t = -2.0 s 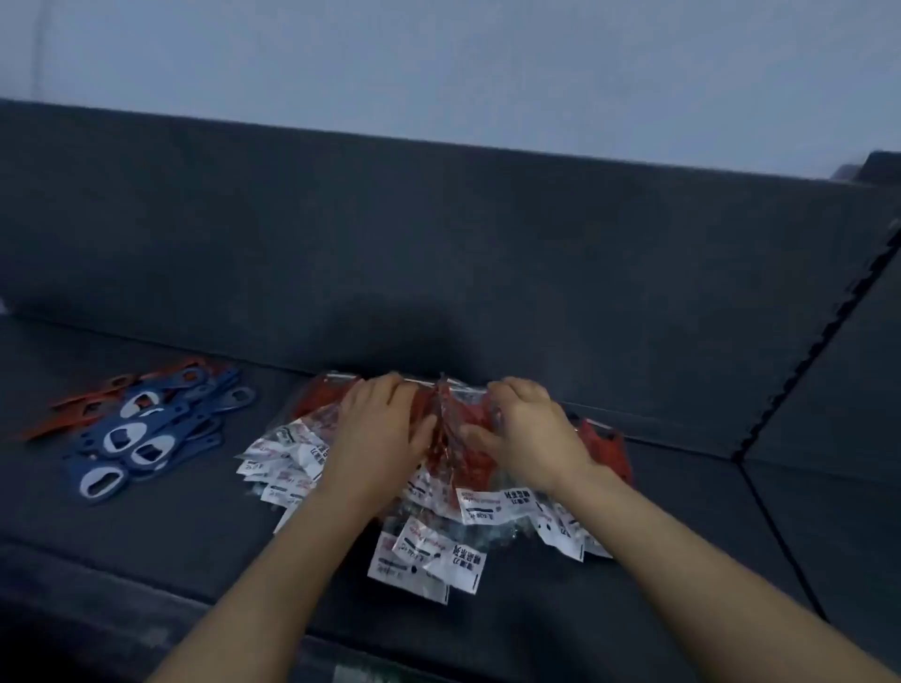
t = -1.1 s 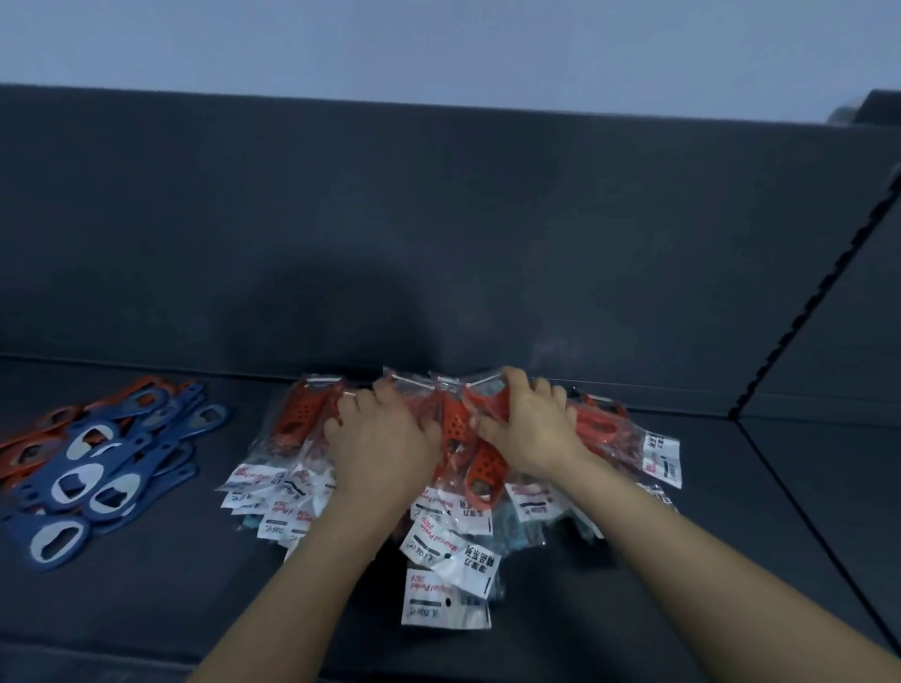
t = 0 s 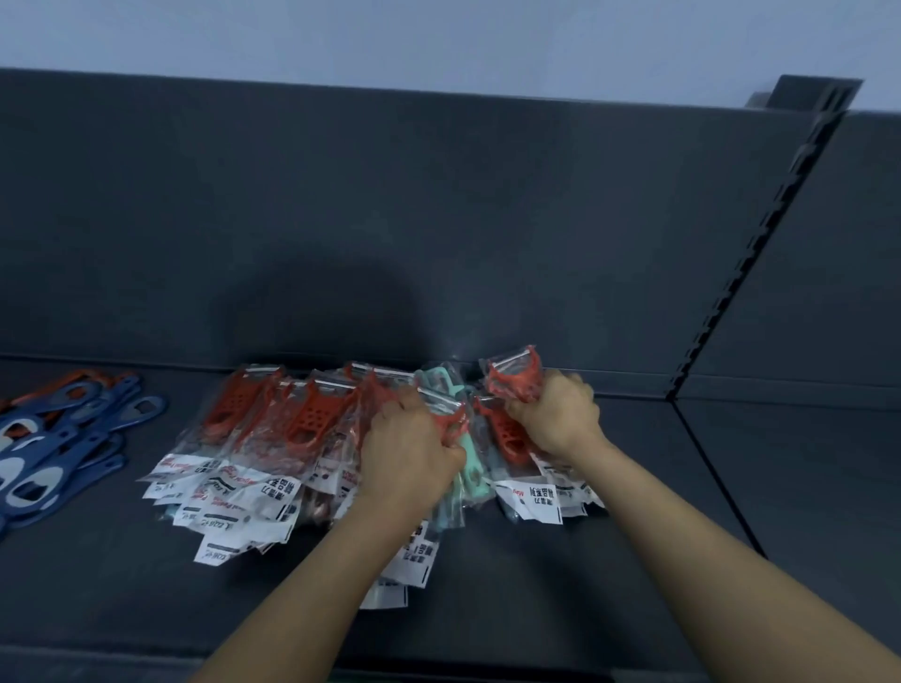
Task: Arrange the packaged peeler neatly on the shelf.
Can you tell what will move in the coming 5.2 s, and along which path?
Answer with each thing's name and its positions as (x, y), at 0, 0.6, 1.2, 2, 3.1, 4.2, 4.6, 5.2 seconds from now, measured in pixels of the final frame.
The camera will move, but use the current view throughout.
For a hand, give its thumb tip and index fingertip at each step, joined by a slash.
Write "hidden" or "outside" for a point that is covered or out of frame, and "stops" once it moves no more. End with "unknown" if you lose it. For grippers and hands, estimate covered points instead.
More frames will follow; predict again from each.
bunch of packaged red peelers: (535, 423) (536, 425) (567, 421) (650, 443) outside outside outside outside
bunch of packaged red peelers: (422, 465) (379, 427) (477, 431) (506, 431) outside outside outside outside
left hand: (455, 431)/(405, 382) (383, 413)/(334, 359) (493, 398)/(451, 344) (525, 408)/(483, 335) outside outside outside outside
right hand: (504, 399)/(539, 393) (510, 408)/(547, 387) (539, 386)/(574, 376) (616, 415)/(653, 372) outside outside outside outside

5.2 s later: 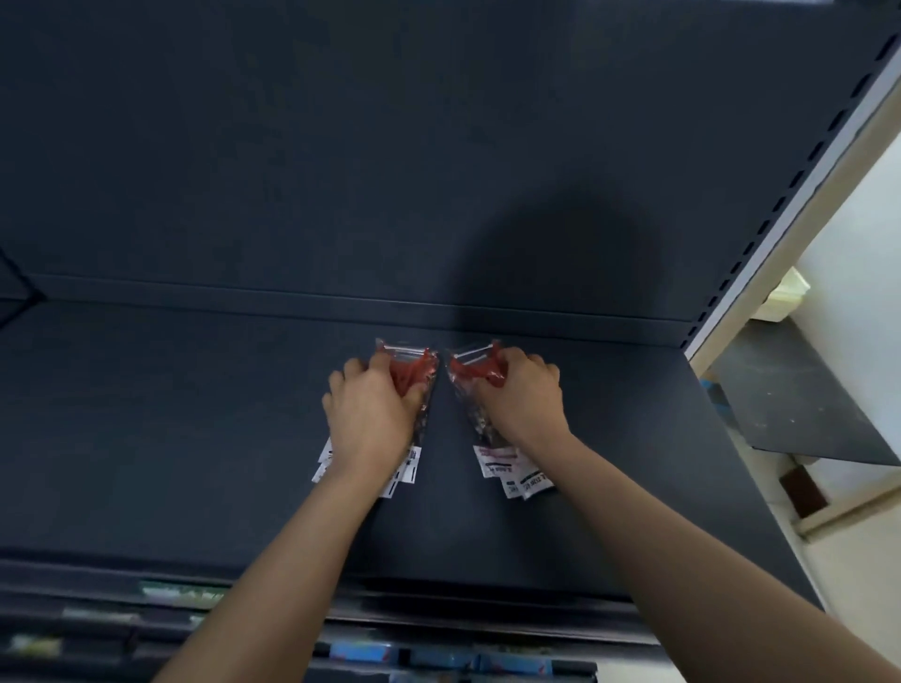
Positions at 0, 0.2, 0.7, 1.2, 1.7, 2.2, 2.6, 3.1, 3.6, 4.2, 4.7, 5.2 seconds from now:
bunch of packaged red peelers: (496, 415) (491, 417) (478, 417) (565, 388) (680, 406) (661, 396) stops
bunch of packaged red peelers: (394, 415) (391, 414) (402, 395) (496, 378) (607, 392) (603, 384) (605, 387) (598, 389) (598, 389) hidden hidden hidden
packaged red peeler: hidden hidden hidden (374, 416) (374, 416) (374, 416) (374, 416) (380, 412) (412, 398) (541, 384) (531, 382) (538, 384)
packaged red peeler: hidden hidden hidden (528, 419) (528, 419) (528, 419) (528, 419) (487, 424) (492, 411) (609, 386) (594, 386) (596, 382)
left hand: (420, 377)/(382, 355) (411, 377)/(393, 372) (416, 355)/(409, 340) (508, 353)/(492, 343) (624, 371)/(600, 371) (607, 377)/(600, 379) (564, 353)/(556, 340) (407, 399)/(390, 381) (424, 379)/(420, 366) (555, 354)/(547, 362) (554, 350)/(535, 358) (471, 352)/(461, 339)
right hand: (472, 373)/(498, 355) (459, 371)/(483, 371) (446, 390)/(482, 367) (536, 350)/(560, 355) (652, 379)/(659, 377) (645, 374)/(647, 374) (615, 356)/(615, 344) (456, 410)/(481, 383) (481, 374)/(503, 348) (593, 359)/(607, 363) (578, 359)/(592, 354) (522, 359)/(529, 353)

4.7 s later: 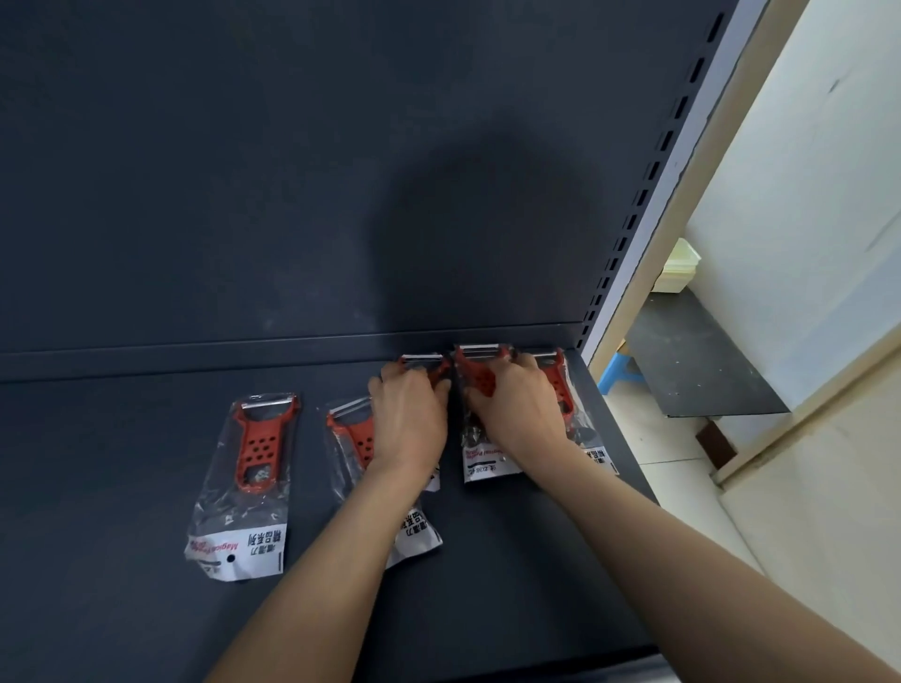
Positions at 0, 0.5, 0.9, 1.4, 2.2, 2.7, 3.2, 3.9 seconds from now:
packaged red peeler: (251, 479) (251, 479) (247, 479) (255, 479) (361, 423) (437, 414) stops
packaged red peeler: (370, 465) (370, 465) (356, 482) (355, 473) (437, 424) (492, 406) stops
left hand: (442, 374)/(425, 383) (340, 395)/(330, 378) (276, 461)/(252, 435) (257, 462)/(260, 438) (376, 408)/(376, 395) (453, 398)/(445, 399) (447, 404)/(420, 386) (448, 385)/(417, 384)
right hand: (467, 382)/(485, 371) (397, 396)/(409, 386) (328, 448)/(366, 428) (341, 441)/(354, 428) (414, 397)/(433, 398) (540, 371)/(554, 401) (532, 375)/(534, 378) (539, 376)/(549, 372)

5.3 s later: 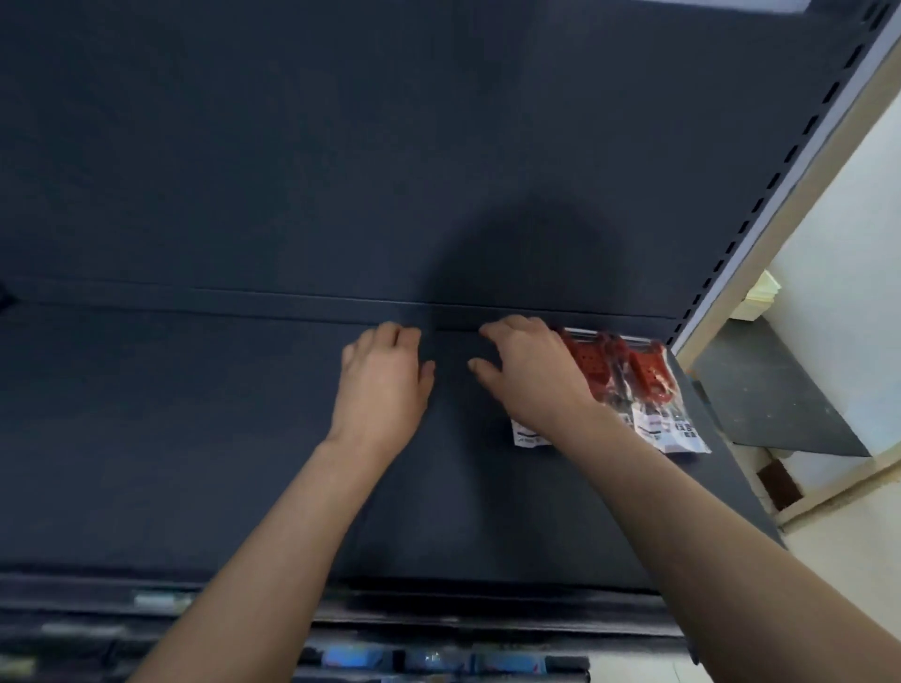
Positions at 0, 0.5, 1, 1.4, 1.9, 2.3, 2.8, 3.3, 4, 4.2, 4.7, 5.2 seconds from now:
left hand: (424, 359)/(411, 336) (109, 470)/(69, 441) outside outside outside outside outside outside outside outside outside outside
right hand: (470, 355)/(483, 331) (169, 439)/(182, 401) outside outside outside outside outside outside outside outside outside outside

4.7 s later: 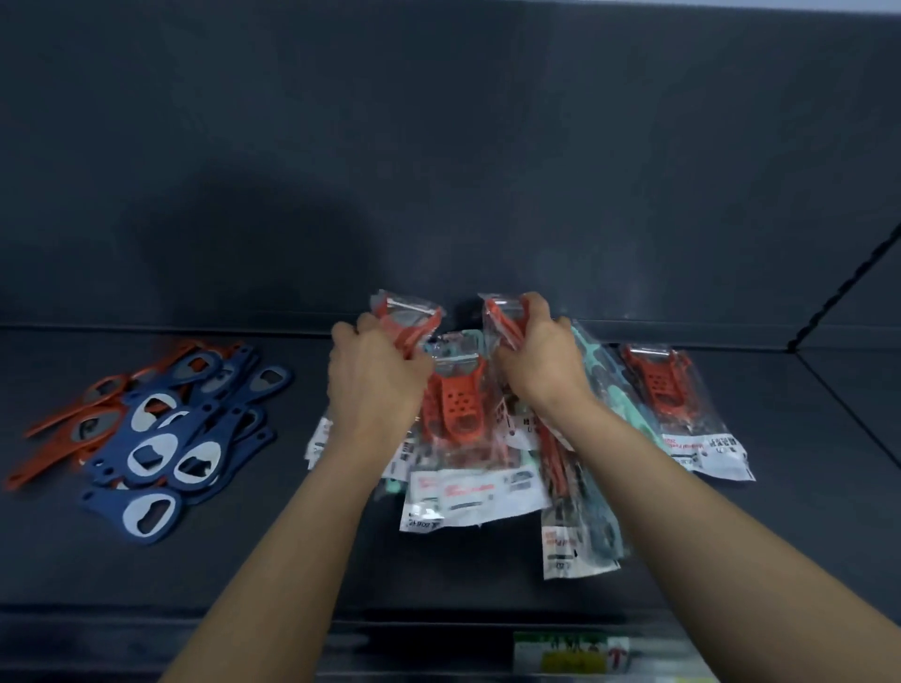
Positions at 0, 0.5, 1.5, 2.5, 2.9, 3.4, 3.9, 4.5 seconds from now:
bunch of packaged red peelers: (394, 373) (426, 422) (370, 419) (330, 403) (419, 374) (549, 449) (560, 489) (572, 476)
bunch of packaged red peelers: (512, 363) (532, 367) (451, 402) (431, 342) (519, 322) (625, 342) (666, 392) (705, 393)
left hand: (417, 350)/(387, 342) (443, 376)/(407, 354) (389, 389)/(349, 358) (343, 383)/(311, 342) (434, 357)/(395, 301) (589, 427)/(529, 327) (586, 466)/(524, 367) (592, 473)/(536, 366)
right hand: (498, 346)/(529, 292) (517, 357)/(555, 287) (414, 384)/(447, 313) (419, 332)/(445, 249) (510, 308)/(550, 224) (613, 328)/(653, 255) (662, 374)/(679, 325) (698, 378)/(713, 336)

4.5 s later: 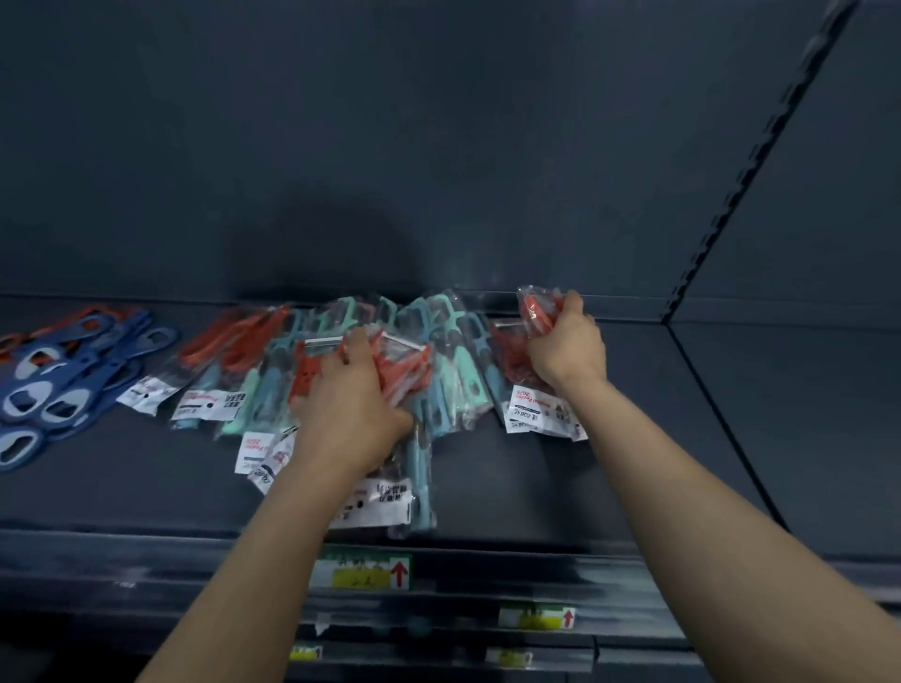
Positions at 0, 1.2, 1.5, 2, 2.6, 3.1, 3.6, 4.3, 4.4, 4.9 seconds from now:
bunch of packaged red peelers: (387, 420) (484, 329) (617, 357) outside outside outside outside outside outside outside
bunch of packaged red peelers: (549, 355) (607, 346) (748, 381) outside outside outside outside outside outside outside
left hand: (405, 417)/(362, 321) (499, 318)/(476, 246) (634, 343)/(614, 268) outside outside outside outside outside outside outside
right hand: (539, 340)/(562, 302) (583, 318)/(612, 295) (720, 343)/(759, 315) outside outside outside outside outside outside outside

